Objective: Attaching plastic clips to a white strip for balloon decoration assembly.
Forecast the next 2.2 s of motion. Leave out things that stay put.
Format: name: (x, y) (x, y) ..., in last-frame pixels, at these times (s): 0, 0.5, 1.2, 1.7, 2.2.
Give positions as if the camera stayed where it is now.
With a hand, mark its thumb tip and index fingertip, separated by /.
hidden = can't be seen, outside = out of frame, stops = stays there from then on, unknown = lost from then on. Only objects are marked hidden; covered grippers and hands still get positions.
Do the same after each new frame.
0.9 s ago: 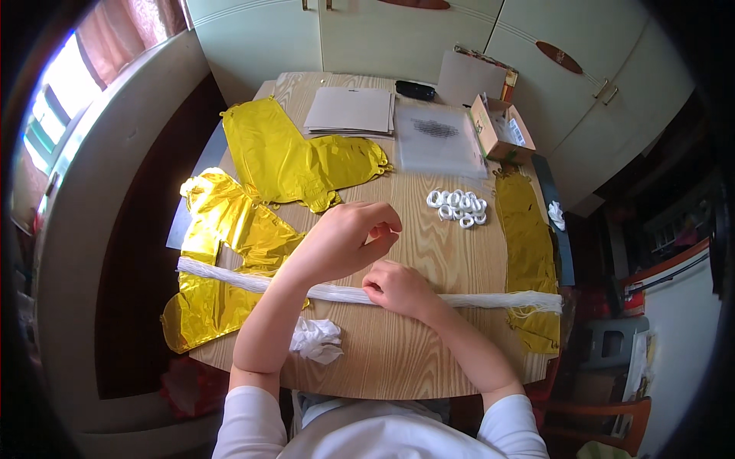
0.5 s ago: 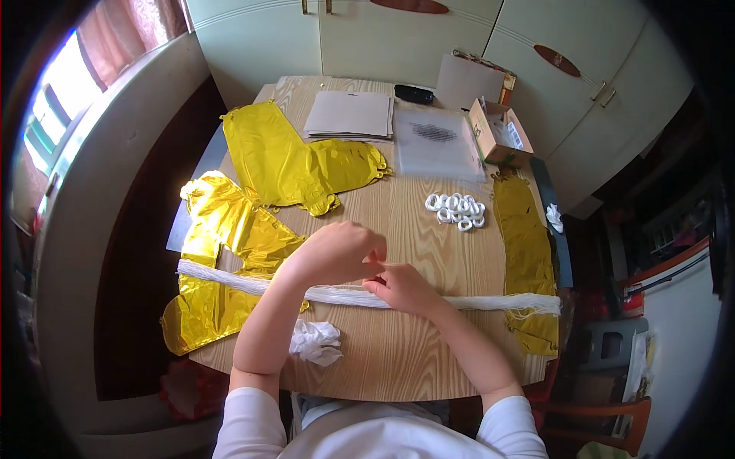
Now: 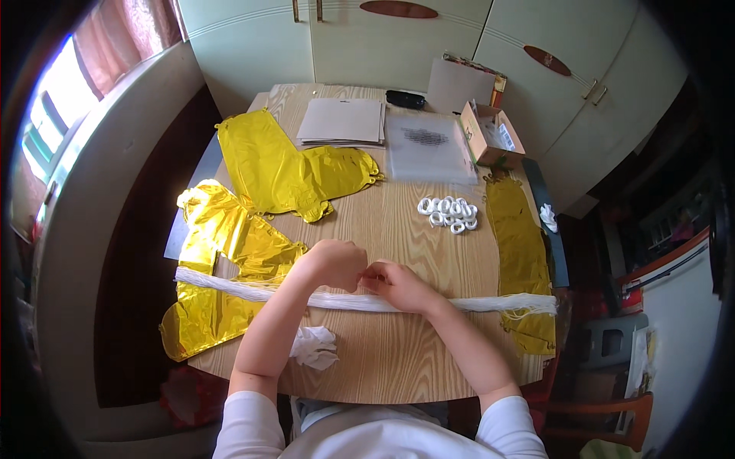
thin white ribbon strand: (365, 279) (391, 270) (401, 254) (409, 240) (406, 264)
left hand: (348, 284)/(348, 280) (378, 288)/(371, 283) (409, 264)/(405, 266) (380, 222)/(387, 216) (388, 263)/(398, 261)
right hand: (364, 281)/(363, 278) (390, 278)/(386, 275) (397, 280)/(380, 262) (419, 256)/(415, 272) (413, 256)/(411, 259)

